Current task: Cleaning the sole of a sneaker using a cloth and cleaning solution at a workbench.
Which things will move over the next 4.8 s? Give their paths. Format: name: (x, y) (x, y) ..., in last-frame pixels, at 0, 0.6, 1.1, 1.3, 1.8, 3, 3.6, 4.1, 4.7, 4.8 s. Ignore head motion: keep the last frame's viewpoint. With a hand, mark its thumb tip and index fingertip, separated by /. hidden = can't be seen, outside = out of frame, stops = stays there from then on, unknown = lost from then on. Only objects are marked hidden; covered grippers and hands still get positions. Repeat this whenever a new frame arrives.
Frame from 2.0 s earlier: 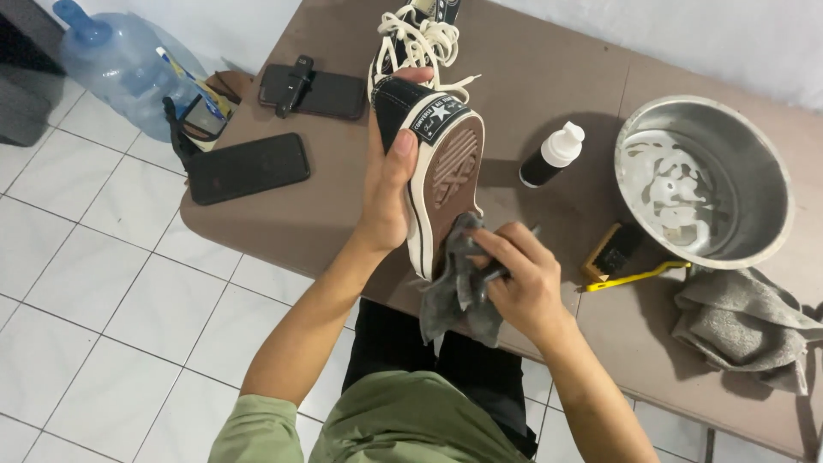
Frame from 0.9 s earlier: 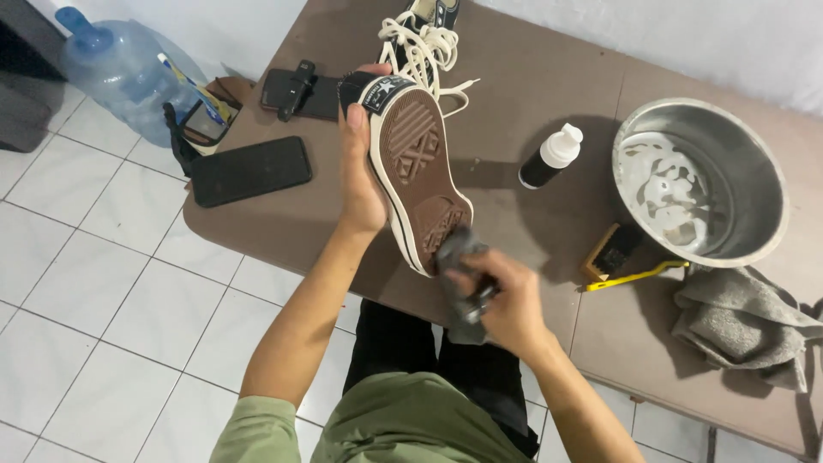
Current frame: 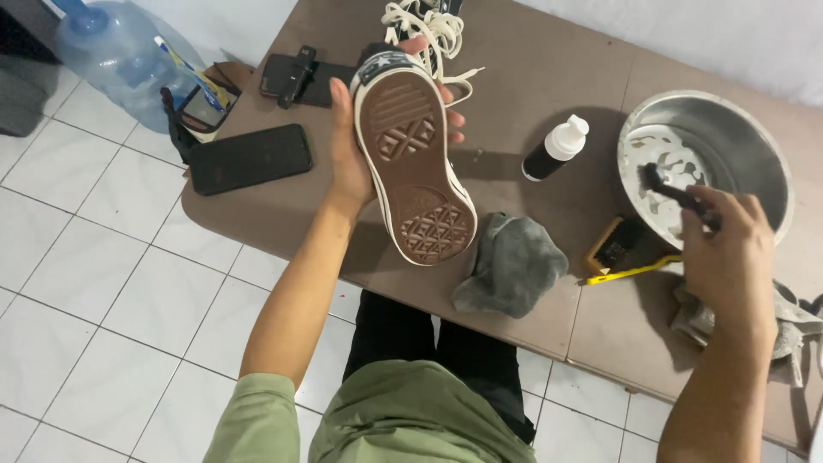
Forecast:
black sneaker with brown sole: (414, 165) (517, 143) (492, 133) (487, 133) (484, 131) (467, 135) stops
small black-handled brush: (679, 197) (724, 204) (589, 202) (553, 185) (505, 202) (494, 203) (495, 200) (485, 198) (504, 168) (489, 177)
left hand: (332, 82)/(423, 42) (479, 144)/(517, 156) (458, 133)/(502, 155) (454, 137)/(496, 145) (454, 142)/(487, 145) (441, 144)/(474, 148) (436, 140)/(465, 134) (433, 138)/(471, 139) (442, 145)/(469, 142) (434, 143)/(456, 141)
right hand: (689, 215)/(692, 188) (735, 214)/(726, 207) (587, 199)/(598, 186) (541, 187)/(556, 174) (495, 208)/(503, 201) (484, 206)/(497, 201) (485, 205)/(498, 200) (468, 203)/(479, 197) (495, 173)/(508, 168) (477, 187)/(488, 187)

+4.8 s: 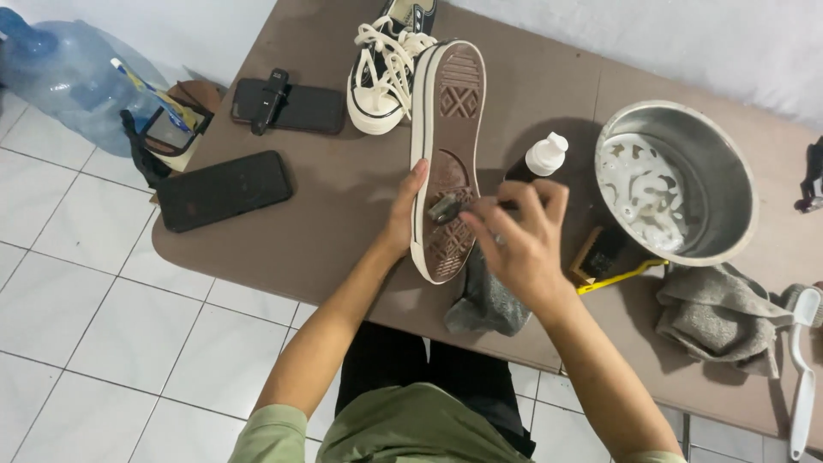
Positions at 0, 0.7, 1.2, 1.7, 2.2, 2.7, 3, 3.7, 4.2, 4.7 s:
black sneaker with brown sole: (445, 159) (449, 160) (446, 157) (431, 148) (418, 139) (421, 142) (433, 140) (429, 144) (424, 144) (431, 149)
dark gray cloth: (486, 298) (486, 298) (486, 298) (500, 277) (448, 236) (435, 262) (463, 253) (444, 273) (451, 256) (472, 270)
small black-handled brush: (478, 206) (483, 220) (477, 237) (557, 285) (448, 245) (446, 260) (503, 190) (449, 270) (460, 266) (535, 267)
left hand: (418, 166)/(439, 162) (432, 163)/(463, 163) (428, 161)/(462, 159) (419, 186)/(437, 160) (416, 185)/(434, 161) (412, 177)/(428, 165) (416, 193)/(433, 175) (418, 189)/(444, 169) (417, 187)/(444, 170) (422, 184)/(447, 163)
right hand: (467, 216)/(479, 215) (471, 229)/(483, 221) (467, 241)/(479, 234) (535, 284)/(542, 271) (443, 219)/(448, 222) (438, 233)/(443, 235) (492, 175)/(496, 171) (443, 253)/(442, 246) (451, 240)/(452, 238) (501, 231)/(508, 223)

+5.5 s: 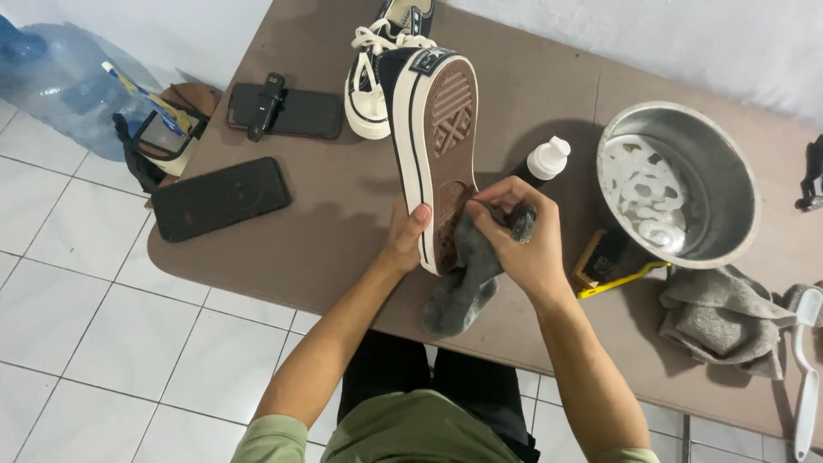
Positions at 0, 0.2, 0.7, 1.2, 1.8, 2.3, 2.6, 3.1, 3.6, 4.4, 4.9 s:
dark gray cloth: (468, 273) (459, 279) (460, 282) (456, 287) (454, 296) (457, 298) (451, 300) stops
small black-handled brush: (521, 221) (508, 239) (513, 237) (499, 244) (491, 253) (490, 248) (478, 256) (481, 257) (476, 271) (463, 295) (476, 275)
left hand: (427, 208)/(448, 188) (422, 199)/(446, 174) (420, 196)/(446, 174) (410, 198)/(433, 172) (422, 202)/(447, 179) (424, 203)/(447, 184) (422, 200)/(448, 181) (427, 200)/(455, 192) (421, 195)/(447, 180) (419, 190)/(448, 166) (410, 198)/(439, 193)
right hand: (467, 207)/(476, 202) (457, 226)/(466, 221) (459, 228)/(464, 218) (452, 233)/(459, 226) (461, 222)/(461, 218) (467, 223)/(467, 218) (450, 230)/(449, 226) (458, 231)/(458, 226) (449, 248)/(449, 244) (434, 270)/(433, 266) (448, 252)/(446, 251)

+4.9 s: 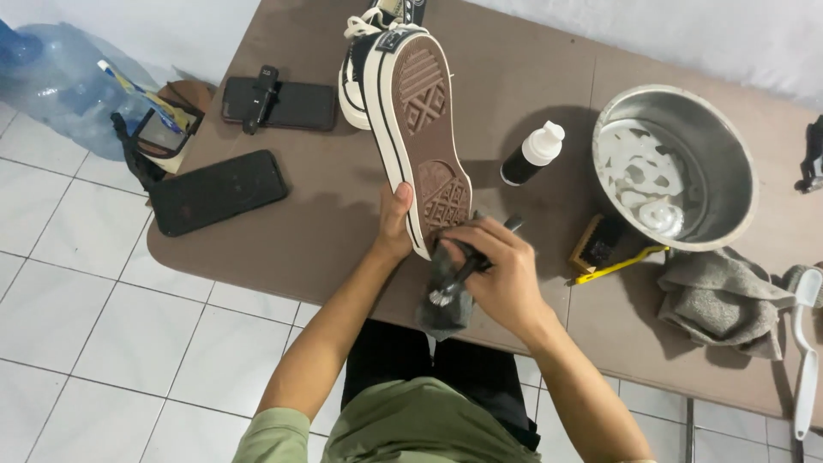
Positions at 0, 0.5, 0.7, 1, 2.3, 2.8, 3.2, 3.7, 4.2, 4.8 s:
black sneaker with brown sole: (417, 141) (421, 141) (416, 145) (425, 145) (419, 144) (417, 142) (391, 145) (399, 144) (420, 139) (407, 137)
dark gray cloth: (445, 293) (442, 296) (440, 298) (450, 290) (456, 278) (460, 280) (458, 292) (459, 289) (448, 289) (475, 287)
small black-handled brush: (472, 262) (466, 251) (463, 253) (478, 245) (491, 214) (497, 217) (502, 276) (501, 265) (470, 248) (539, 256)
left hand: (407, 188)/(436, 183) (413, 190)/(438, 170) (410, 191)/(432, 171) (412, 188)/(437, 167) (417, 191)/(437, 159) (408, 184)/(427, 162) (359, 152)/(425, 140) (366, 152)/(424, 130) (399, 162)/(437, 145) (379, 145)/(430, 127)
right hand: (444, 240)/(442, 238) (442, 228)/(440, 224) (438, 227)/(436, 224) (465, 232)/(468, 223) (464, 210)/(471, 205) (466, 224)/(476, 218) (495, 286)/(496, 271) (494, 267)/(486, 254) (446, 243)/(454, 240) (529, 257)/(526, 230)

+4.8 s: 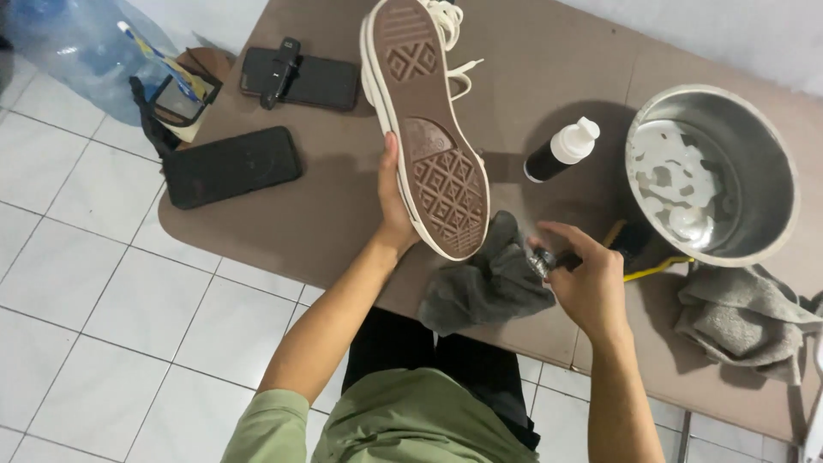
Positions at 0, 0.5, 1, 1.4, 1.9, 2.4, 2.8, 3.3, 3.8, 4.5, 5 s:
dark gray cloth: (486, 286) (486, 286) (465, 294) (463, 293) (462, 293) (460, 293) (468, 293) (458, 288) stops
small black-handled brush: (556, 260) (561, 271) (494, 237) (494, 239) (486, 236) (482, 232) (514, 237) (484, 222) (480, 226) (481, 221) (492, 218)
left hand: (397, 136)/(450, 119) (380, 132)/(424, 105) (396, 139)/(434, 118) (404, 148)/(436, 126) (418, 155)/(444, 131) (422, 155)/(445, 129) (405, 142)/(435, 125) (391, 138)/(420, 119) (417, 155)/(431, 134) (418, 165)/(422, 143) (418, 163)/(441, 155)
right hand: (545, 261)/(544, 232) (537, 264)/(541, 262) (472, 233)/(483, 226) (469, 234)/(479, 228) (467, 233)/(474, 227) (485, 247)/(474, 225) (483, 233)/(488, 225) (462, 216)/(471, 210) (454, 221)/(465, 215) (456, 216)/(465, 216) (460, 215)/(472, 220)

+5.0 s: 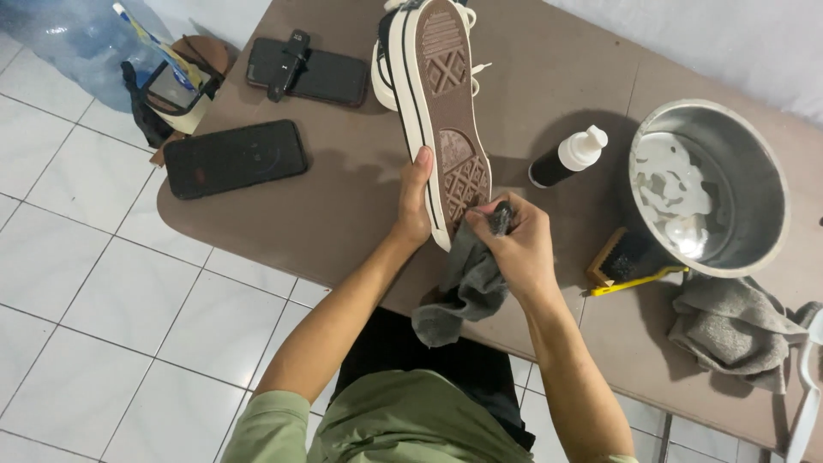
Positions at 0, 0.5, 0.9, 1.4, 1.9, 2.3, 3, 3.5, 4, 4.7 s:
dark gray cloth: (462, 286) (456, 296) (456, 298) (457, 298) (460, 297) (439, 296) (438, 299) stops
small black-handled brush: (500, 217) (491, 243) (488, 246) (492, 252) (489, 254) (494, 240) (490, 266) (489, 254) (490, 260) (494, 259)
left hand: (426, 158)/(449, 151) (432, 142)/(468, 152) (421, 164)/(447, 163) (434, 159)/(460, 156) (431, 167)/(452, 162) (438, 171)/(460, 164) (435, 159)/(460, 153) (425, 151)/(451, 160) (424, 163)/(446, 167) (433, 161)/(465, 161)
right hand: (469, 213)/(480, 219) (457, 232)/(456, 223) (462, 229)/(461, 231) (467, 231)/(466, 231) (464, 238)/(470, 230) (460, 233)/(471, 234) (465, 247)/(469, 236) (460, 235)/(457, 236) (467, 244)/(472, 234) (467, 237)/(468, 229)

